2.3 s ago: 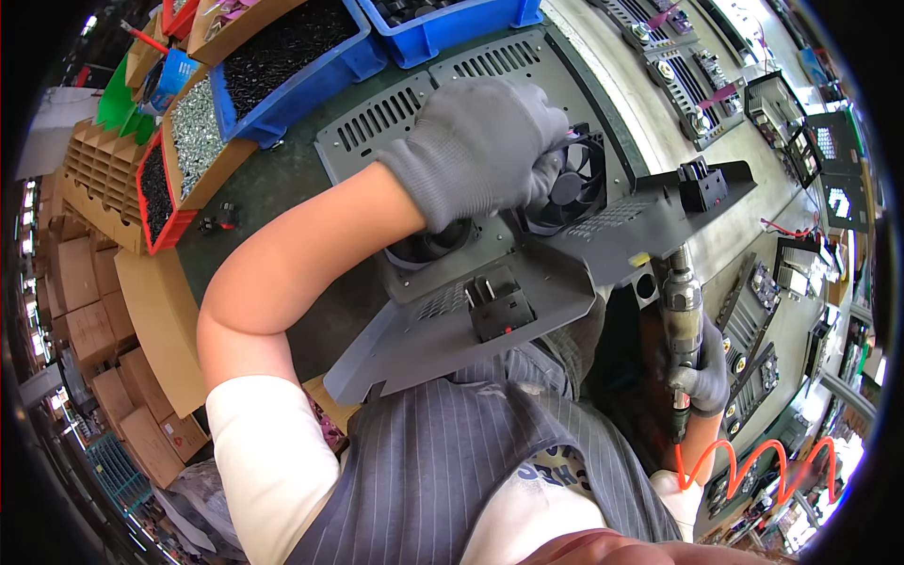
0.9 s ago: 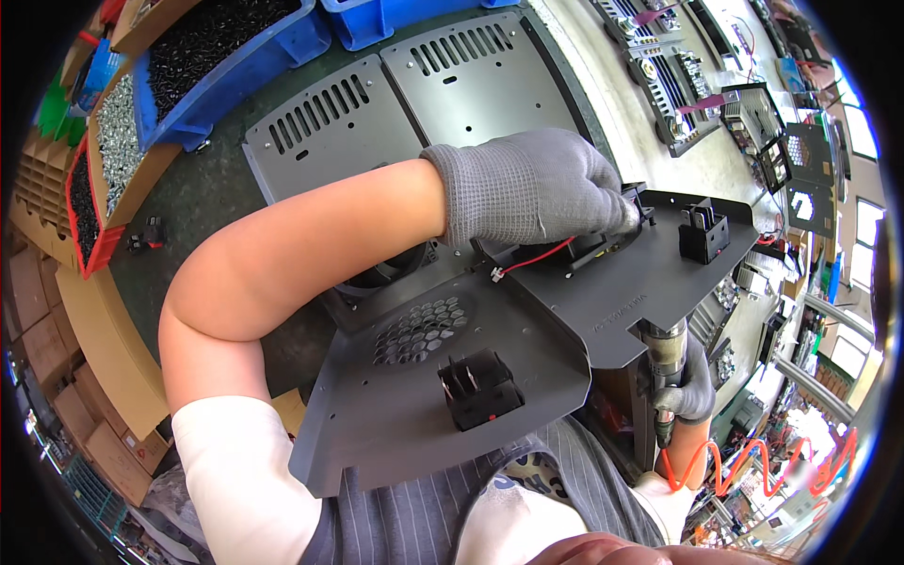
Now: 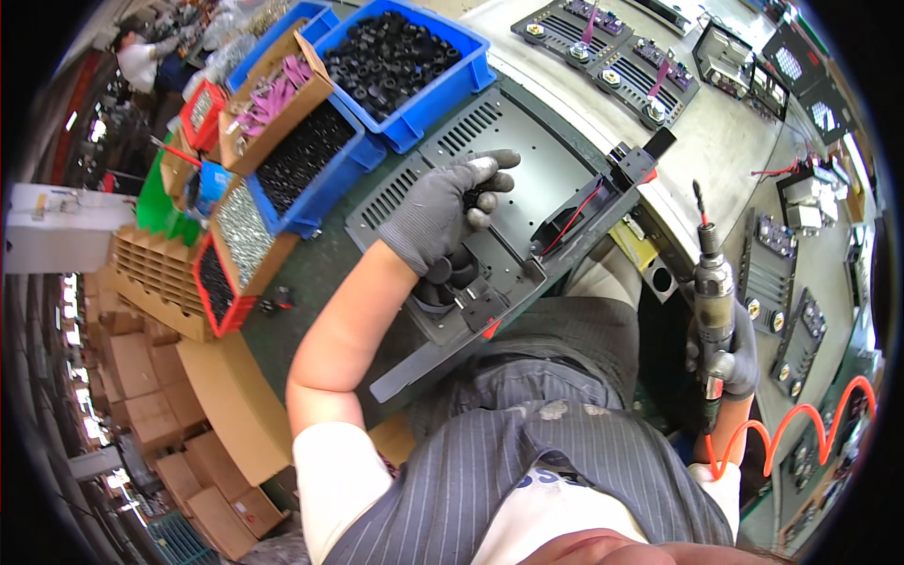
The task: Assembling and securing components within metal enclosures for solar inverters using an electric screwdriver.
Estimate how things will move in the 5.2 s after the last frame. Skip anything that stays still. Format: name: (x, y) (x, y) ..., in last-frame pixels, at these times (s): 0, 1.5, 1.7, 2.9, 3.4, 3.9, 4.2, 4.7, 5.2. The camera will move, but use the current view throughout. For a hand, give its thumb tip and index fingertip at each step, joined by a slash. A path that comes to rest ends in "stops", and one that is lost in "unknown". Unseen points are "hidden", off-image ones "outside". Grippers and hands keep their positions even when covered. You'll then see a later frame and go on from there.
pneumatic screwdriver with orange hose: (713, 304) (619, 325) (619, 333) (619, 345) (620, 338) (647, 349) (634, 320) (625, 322) (615, 318)
gray metal enclosure panel with red switch: (565, 198) (565, 198) (565, 198) (567, 216) (573, 219) (584, 210) stops
left hand: (486, 164)/(509, 164) (501, 170)/(525, 168) (531, 188)/(543, 183) (491, 237)/(496, 210) (501, 243)/(505, 210) (469, 152)/(498, 145) (517, 139)/(544, 152) (554, 158)/(557, 176) (582, 164)/(569, 176)
right hand: (707, 366)/(691, 286) (619, 417)/(596, 315) (619, 421)/(602, 319) (628, 406)/(611, 344) (625, 403)/(611, 335) (653, 434)/(638, 338) (635, 408)/(624, 309) (625, 412)/(609, 312) (604, 400)/(612, 296)

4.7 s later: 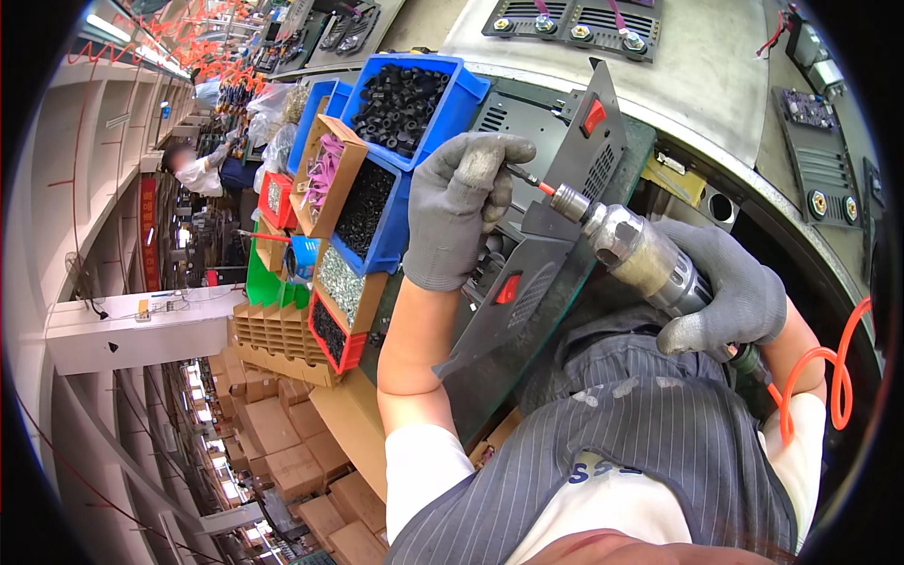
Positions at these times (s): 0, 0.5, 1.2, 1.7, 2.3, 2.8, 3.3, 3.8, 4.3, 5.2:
pneumatic screwdriver with orange hose: (643, 257) (638, 257) (672, 281) (668, 275) (704, 219) (664, 230) (663, 236) (668, 247) (678, 256) (695, 219)
gray metal enclosure panel with red switch: (572, 155) (572, 155) (559, 167) (558, 170) (573, 163) stops
left hand: (492, 139)/(522, 150) (510, 132)/(531, 145) (546, 217)/(555, 204) (539, 185)/(553, 178) (482, 124)/(498, 99) (482, 125)/(525, 114) (503, 121)/(530, 97) (515, 127)/(547, 104) (502, 107)/(535, 104) (577, 160)/(593, 163)
right hand: (662, 353)/(632, 253) (652, 346)/(631, 237) (681, 332)/(668, 278) (675, 322)/(667, 275) (721, 309)/(688, 218) (686, 320)/(646, 218) (685, 330)/(646, 229) (692, 341)/(652, 240) (700, 347)/(668, 238) (707, 266)/(688, 221)

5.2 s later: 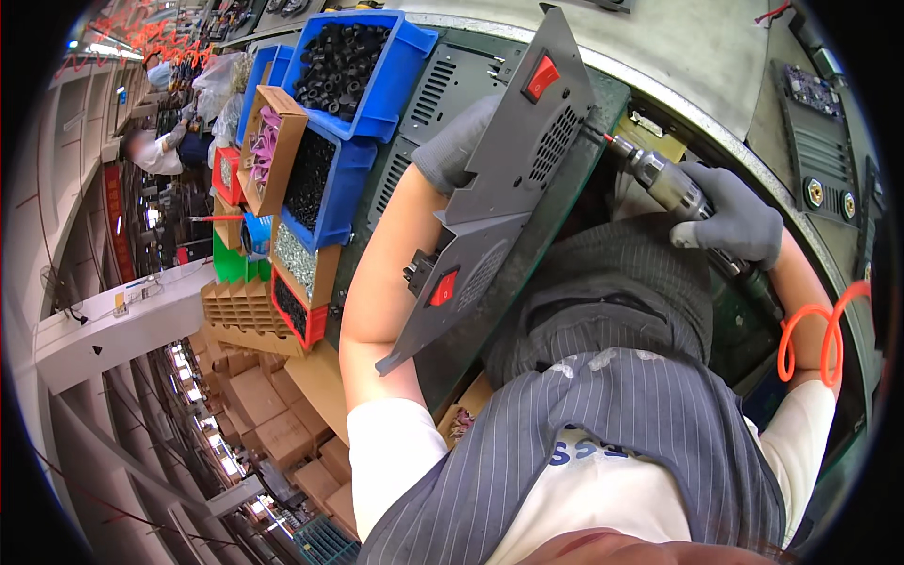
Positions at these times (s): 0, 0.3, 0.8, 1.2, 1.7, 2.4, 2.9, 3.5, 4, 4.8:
pneumatic screwdriver with orange hose: (672, 191) (694, 199) (627, 234) (587, 246) (586, 273) (670, 283) (647, 288) (671, 317) (672, 324) (647, 284)
gray metal enclosure panel with red switch: (455, 268) (455, 268) (455, 268) (455, 268) (455, 268) (475, 218) (452, 250) stops
black cooling fan with red wire: (429, 249) (429, 249) (429, 249) (429, 249) (429, 249) (429, 249) (443, 221) (454, 248) (469, 260) (436, 277)
left hand: (535, 119)/(556, 121) (437, 82)/(459, 69) (392, 97)/(448, 91) (384, 108)/(450, 121) (377, 147)/(447, 136) (445, 265)/(467, 267) (440, 208)/(430, 206) (491, 258)/(485, 247) (483, 243)/(501, 236) (469, 233)/(457, 222)
right hand: (684, 247)/(664, 190) (700, 264)/(684, 190) (642, 346)/(614, 208) (602, 362)/(577, 226) (613, 386)/(575, 257) (683, 356)/(661, 268) (645, 365)/(643, 274) (658, 394)/(666, 292) (654, 398)/(670, 296) (643, 355)/(641, 273)

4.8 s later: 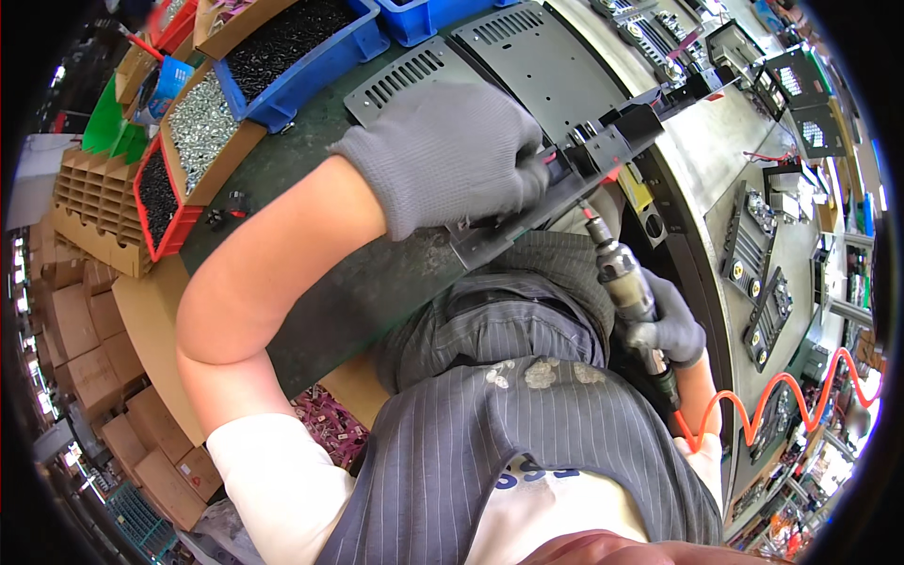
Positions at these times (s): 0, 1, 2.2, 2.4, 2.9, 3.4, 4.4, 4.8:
pneumatic screwdriver with orange hose: (626, 287) (578, 290) (574, 331) (571, 333) (572, 333) (571, 327) (546, 311) (543, 305)
gray metal enclosure panel with red switch: (508, 184) (508, 184) (508, 184) (508, 184) (508, 184) (508, 184) (476, 185) (474, 185)
left hand: (528, 169)/(498, 154) (519, 335)/(534, 312) (472, 249)/(488, 242) (472, 247)/(494, 245) (475, 251)/(495, 251) (502, 302)/(490, 290) (470, 236)/(460, 214) (469, 237)/(464, 214)
right hand: (625, 345)/(606, 279) (578, 328)/(562, 287) (594, 391)/(558, 325) (590, 390)/(553, 324) (594, 386)/(550, 327) (593, 385)/(553, 325) (551, 358)/(532, 308) (545, 350)/(528, 304)

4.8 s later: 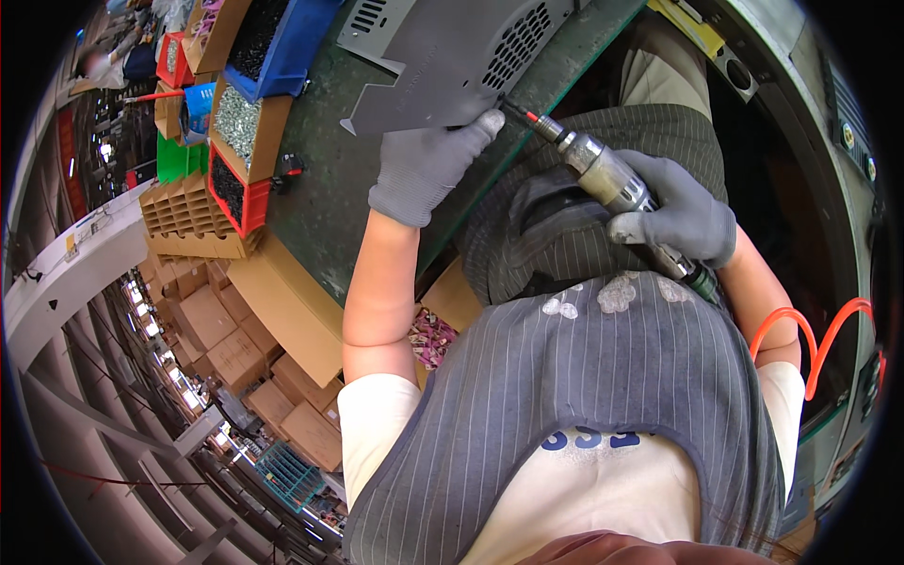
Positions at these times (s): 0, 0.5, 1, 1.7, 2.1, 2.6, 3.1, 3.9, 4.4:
pneumatic screwdriver with orange hose: (612, 182) (628, 206) (590, 205) (606, 222) (623, 224) (634, 204) (658, 207) (620, 229) (627, 232)
gray metal enclosure panel with red switch: (449, 59) (465, 44) (465, 48) (465, 48) (465, 48) (470, 37) (461, 41) stops
left hand: (500, 119)/(491, 98) (407, 121)/(421, 113) (407, 140)/(421, 122) (451, 135)/(485, 138) (450, 138)/(491, 146) (416, 70)/(444, 57) (382, 108)/(385, 80) (452, 130)/(484, 161) (492, 154)/(499, 155)
right hand: (619, 239)/(598, 185) (639, 276)/(610, 197) (612, 287)/(577, 203) (622, 302)/(592, 215) (642, 311)/(611, 216) (644, 294)/(619, 185) (661, 298)/(639, 188) (641, 315)/(605, 217) (642, 303)/(615, 227)

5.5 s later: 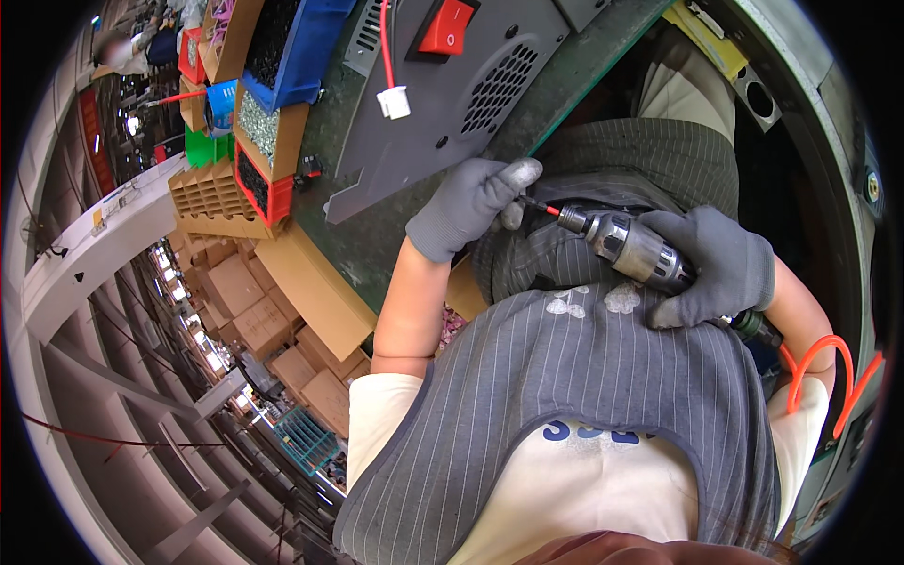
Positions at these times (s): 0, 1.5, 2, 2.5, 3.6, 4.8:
pneumatic screwdriver with orange hose: (640, 254) (672, 162) (693, 183) (815, 209) (833, 106) (833, 106)
gray metal enclosure panel with red switch: (582, 11) (582, 11) (582, 11) (582, 11) outside hidden
gray metal enclosure panel with red switch: (445, 99) (445, 99) (445, 99) (445, 99) (371, 176) (291, 175)
black cooling fan with red wire: hidden (445, 96) (445, 96) (445, 96) hidden (220, 272)
left hand: (538, 163)/(519, 210) (363, 14)/(421, 13) (304, 15)/(298, 15) (319, 33)/(283, 25) (328, 225)/(316, 195) (337, 224)/(316, 201)
right hand: (659, 323)/(640, 244) (684, 239)/(663, 154) (703, 244)/(690, 174) (804, 177)/(796, 189) outside unknown

